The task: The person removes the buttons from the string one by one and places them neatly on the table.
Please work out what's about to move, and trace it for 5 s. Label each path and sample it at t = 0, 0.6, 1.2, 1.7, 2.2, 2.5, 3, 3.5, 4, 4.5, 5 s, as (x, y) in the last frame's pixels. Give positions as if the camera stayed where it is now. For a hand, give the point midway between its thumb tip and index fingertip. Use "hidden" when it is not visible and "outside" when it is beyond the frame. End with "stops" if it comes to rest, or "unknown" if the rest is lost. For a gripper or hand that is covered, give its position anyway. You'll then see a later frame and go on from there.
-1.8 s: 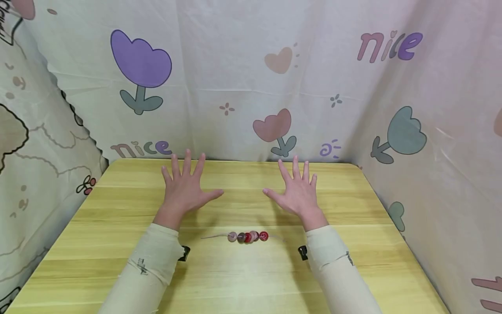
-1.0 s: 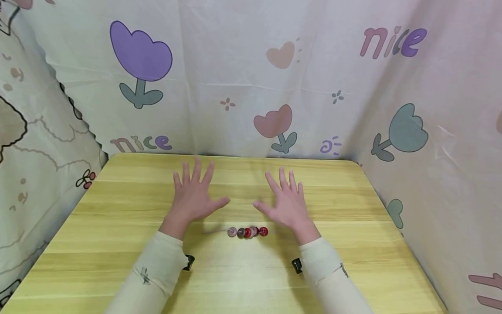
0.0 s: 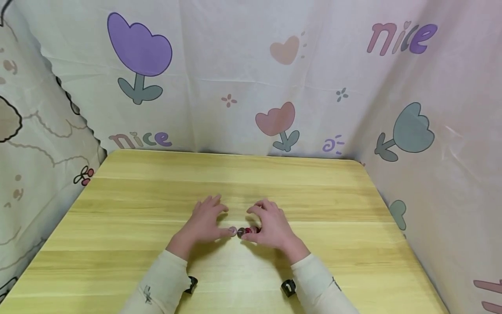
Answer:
pink button: (233, 231) (233, 231) (232, 230) (232, 222) (238, 222) (242, 221) (240, 220) (234, 220) (227, 218) (220, 218) (213, 218)
dark brown button: (241, 232) (241, 231) (238, 233) (238, 222) (245, 221) (248, 219) stops
left hand: (225, 224) (224, 236) (221, 228) (222, 223) (235, 226) (239, 226) (237, 224) (231, 225) (223, 224) (216, 222) (208, 223)
right hand: (239, 225) (238, 238) (235, 239) (237, 225) (243, 226) (247, 224) stops

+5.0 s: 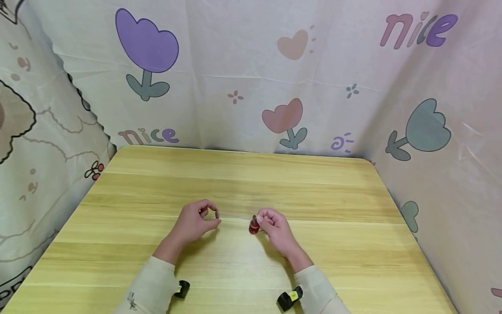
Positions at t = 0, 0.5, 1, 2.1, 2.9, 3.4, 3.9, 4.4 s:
pink button: (217, 215) (206, 219) (202, 223) hidden hidden (199, 224) stops
left hand: (213, 220) (201, 224) (196, 228) (206, 224) (237, 224) (243, 226) (237, 219) (245, 219)

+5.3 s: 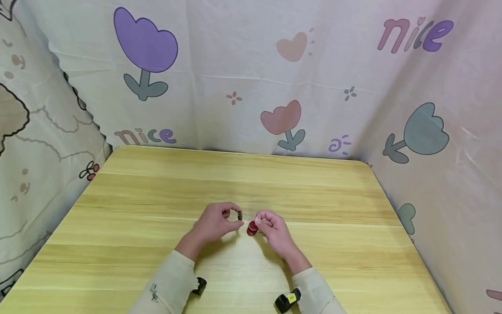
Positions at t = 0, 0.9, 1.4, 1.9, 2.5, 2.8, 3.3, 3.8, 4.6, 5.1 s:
dark brown button: (240, 215) (222, 211) (211, 209) (200, 211) (186, 220) (184, 224) stops
left hand: (237, 221) (219, 217) (208, 215) (196, 216) (180, 226) (179, 229) (179, 228) (190, 221) (222, 217) (239, 223)

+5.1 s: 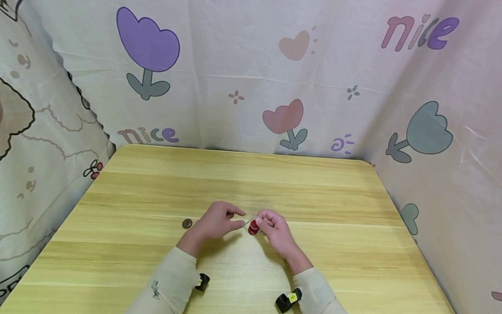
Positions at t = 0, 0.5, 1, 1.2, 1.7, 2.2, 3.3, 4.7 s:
left hand: (240, 222) (249, 227) (243, 219) (239, 213) (223, 200) (216, 195) (214, 195) (215, 199)

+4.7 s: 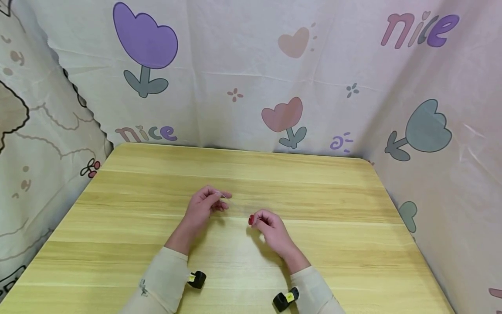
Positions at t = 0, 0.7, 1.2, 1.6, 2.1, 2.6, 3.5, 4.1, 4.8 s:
red button: (251, 220) (252, 219) (253, 220) (251, 221) (250, 220) (249, 222) (242, 223) (234, 220) (221, 214)
left hand: (214, 198) (229, 211) (233, 218) (237, 215) (245, 224) (246, 226) (240, 229) (231, 226) (218, 219)

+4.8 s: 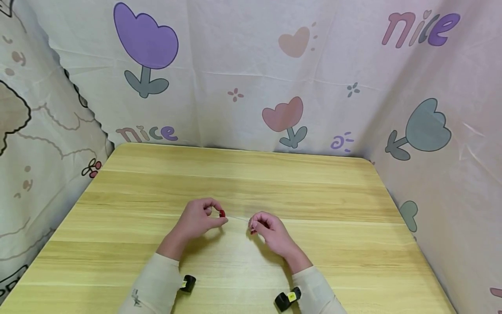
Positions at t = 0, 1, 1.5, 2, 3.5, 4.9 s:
red button: (222, 214) (205, 209) (198, 208) (190, 208) (167, 213) (171, 220)
left hand: (219, 219) (200, 213) (193, 213) (185, 211) (162, 217) (166, 223)

